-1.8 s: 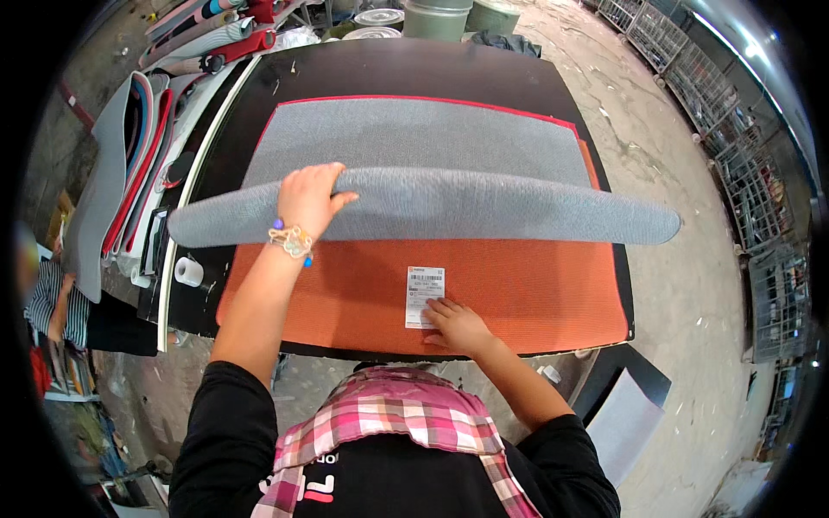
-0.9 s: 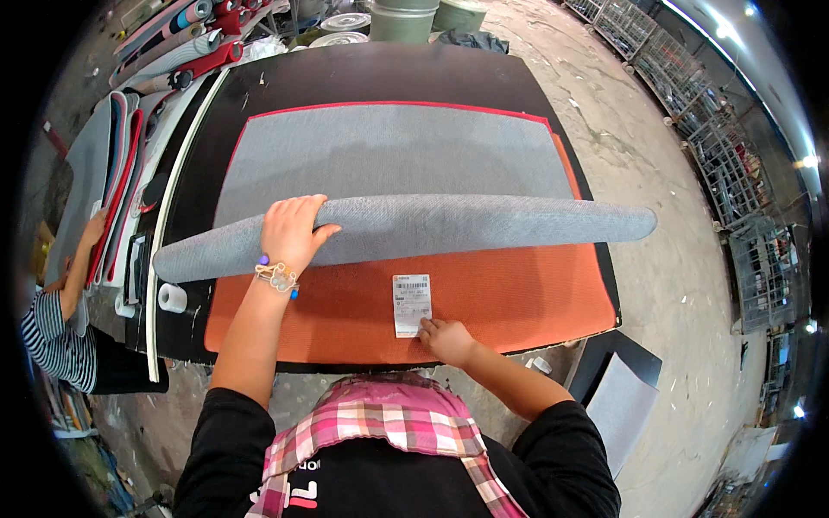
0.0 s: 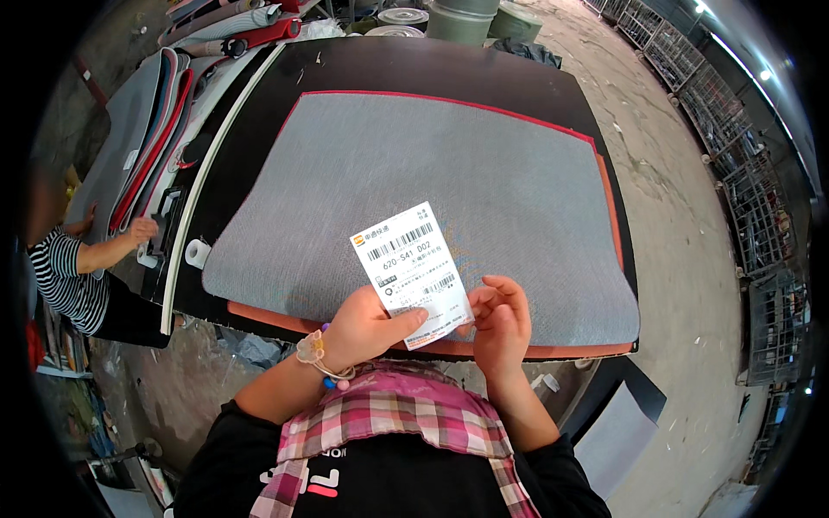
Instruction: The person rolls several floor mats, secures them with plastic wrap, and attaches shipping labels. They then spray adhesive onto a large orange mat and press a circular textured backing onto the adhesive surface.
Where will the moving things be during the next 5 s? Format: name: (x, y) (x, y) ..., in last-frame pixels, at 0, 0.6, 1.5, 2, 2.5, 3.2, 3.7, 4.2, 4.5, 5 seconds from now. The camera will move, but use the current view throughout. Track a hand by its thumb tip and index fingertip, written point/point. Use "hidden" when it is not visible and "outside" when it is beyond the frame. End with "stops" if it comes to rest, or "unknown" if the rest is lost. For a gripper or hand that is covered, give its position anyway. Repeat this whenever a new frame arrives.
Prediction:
red mat with gray backing: (434, 214) (434, 214) (423, 158) (417, 130) (409, 170) (392, 169) (425, 168) (413, 194) stops
white shipping label: (412, 273) (376, 297) (336, 97) outside (337, 241) (345, 150) (319, 181) (337, 280) (280, 305) (311, 326)
left hand: (422, 315)/(435, 294) (358, 333)/(362, 329) unknown
right hand: (475, 311)/(495, 281) (487, 353)/(476, 355) unknown

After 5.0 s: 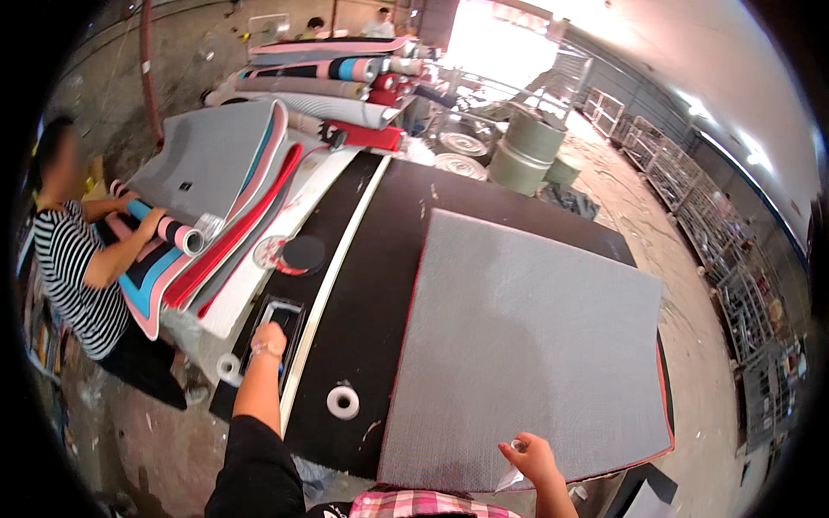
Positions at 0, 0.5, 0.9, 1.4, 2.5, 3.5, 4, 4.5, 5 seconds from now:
white shipping label: (510, 475) (480, 472) (528, 434) (586, 404) (633, 437) (627, 376) (650, 397) (650, 393) (654, 372)
small black tag: hidden (311, 321) (464, 413) (562, 351) (574, 309) stops
left hand: (273, 332)/(270, 332) (305, 338)/(302, 340) (460, 423)/(455, 416) (540, 463)/(543, 434) (515, 448)/(518, 429) (427, 391)/(401, 379) (481, 383)/(464, 383) (487, 384)/(475, 383) (493, 374)/(473, 358)
right hand: (499, 448)/(515, 451) (469, 440)/(473, 432) (515, 403)/(513, 405) (599, 374)/(590, 375) (596, 439)/(603, 426) (585, 389)/(593, 387) (613, 407)/(620, 403) (616, 398)/(624, 392) (621, 386)/(624, 367)

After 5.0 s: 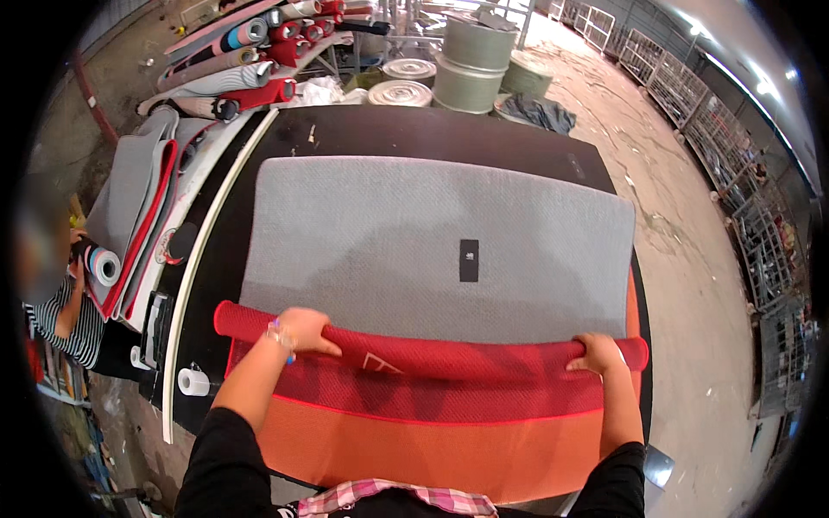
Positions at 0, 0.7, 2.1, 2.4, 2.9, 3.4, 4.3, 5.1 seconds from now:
red mat with gray backing: (434, 298) (425, 283) (459, 381) (470, 364) (434, 339) (447, 332) (506, 357) (406, 307)
white shipping label: (620, 355) (556, 298) (546, 467) (572, 429) (491, 394) (438, 354) hidden hidden
left hand: (336, 357)/(320, 333) (381, 309)/(392, 269) (362, 455)/(382, 424) (390, 428)/(405, 377) (435, 377)/(436, 344) (400, 333)/(406, 326) (389, 361)/(390, 353) (436, 331)/(448, 280)
right hand: (565, 372)/(574, 341) (509, 326)/(514, 282) (476, 461)/(481, 437) (471, 423)/(487, 383) (506, 330)/(508, 326) (439, 350)/(447, 327) (624, 381)/(621, 381) (500, 304)/(503, 300)

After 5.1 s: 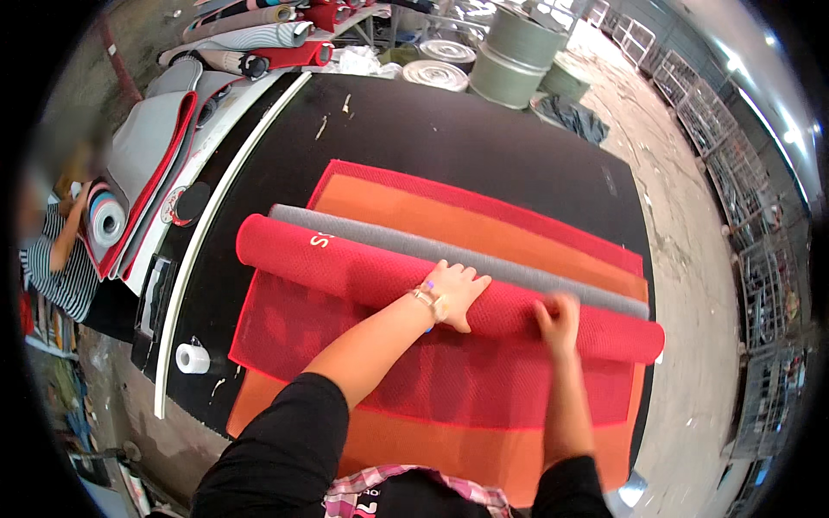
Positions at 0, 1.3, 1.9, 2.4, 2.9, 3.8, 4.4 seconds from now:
red mat with gray backing: (440, 304) (421, 382) (415, 308) (413, 336) (379, 448) (401, 458) (412, 452)
roll of plastic wrap: (192, 359) (192, 359) (192, 359) (192, 359) (192, 359) (417, 453) hidden
left hand: (469, 334)/(488, 283) (426, 454)/(433, 429) (226, 256)/(219, 265) (207, 289)/(197, 303) (226, 377)/(216, 384) (428, 417)/(434, 410) (402, 407)/(390, 393)
right hand: (535, 316)/(538, 312) (462, 496)/(478, 472) (511, 261)/(515, 271) (651, 338)/(653, 346) (437, 453)/(445, 437) (412, 464)/(467, 417) (422, 485)/(451, 461)

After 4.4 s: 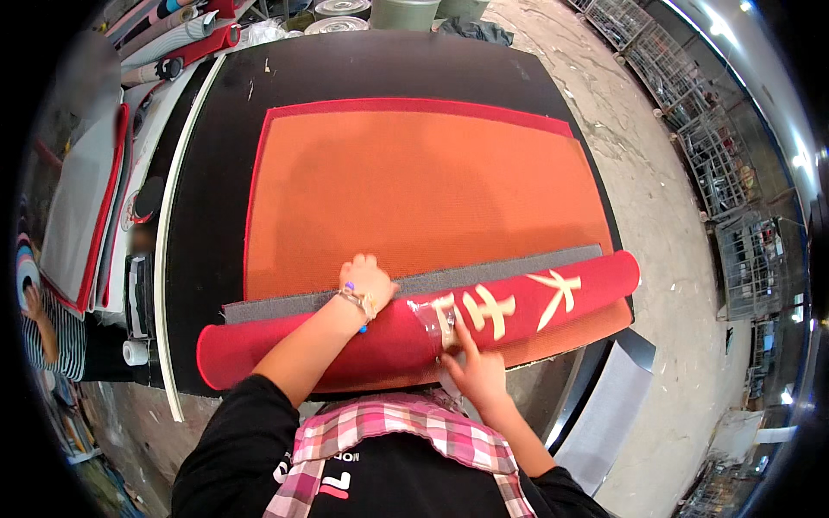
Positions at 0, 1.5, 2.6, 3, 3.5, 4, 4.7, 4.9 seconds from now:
red mat with gray backing: (421, 321) (379, 240) (425, 135) (441, 206) (431, 252) outside outside outside
roll of plastic wrap: hidden (427, 324) (386, 202) (605, 236) (615, 259) (530, 302) (114, 243) (212, 299)
left hand: (395, 291)/(381, 285) (414, 228)/(397, 232) (413, 137)/(401, 115) (397, 285)/(399, 270) (371, 286)/(389, 280) unknown
right hand: (443, 359)/(460, 321) (439, 296)/(436, 296) (390, 181)/(391, 189) (621, 216)/(610, 214) (607, 236)/(603, 241) (551, 227)/(539, 206) (101, 213)/(106, 202) (230, 286)/(234, 267)

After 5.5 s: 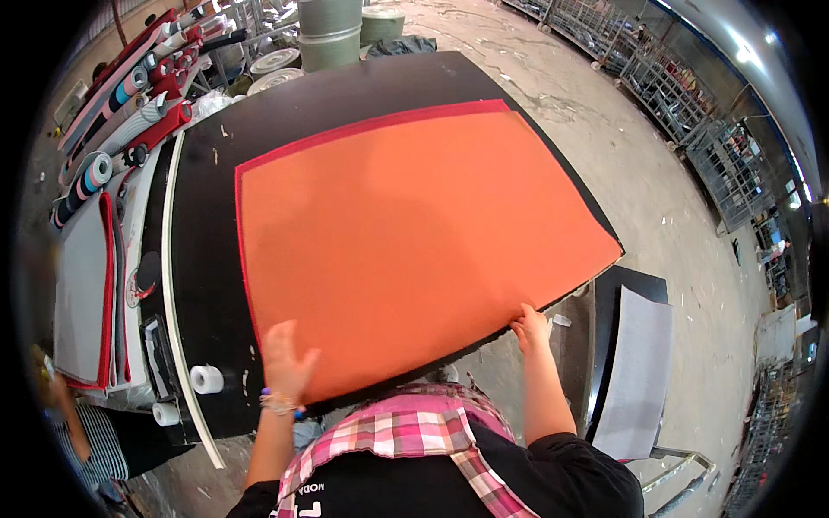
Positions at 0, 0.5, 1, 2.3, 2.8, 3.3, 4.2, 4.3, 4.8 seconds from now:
red mat with orange backing: (408, 240) (438, 201) (449, 225) (425, 238) (468, 100) (403, 163) (432, 248) (420, 252) (406, 251)
white shipping label: hidden (441, 289) (460, 348) (393, 385) (52, 307) hidden (324, 321) (319, 325) (369, 370)
left hand: (311, 352)/(291, 322) (397, 258)/(391, 235) (403, 349)/(402, 352) (369, 404)/(369, 402) unknown
right hand: (522, 302)/(519, 304) (464, 314)/(466, 281) (485, 347)/(479, 340) (545, 285)/(534, 292) (701, 97)/(673, 99) outside (550, 282)/(578, 260) (528, 291)/(553, 254) (503, 303)/(511, 264)

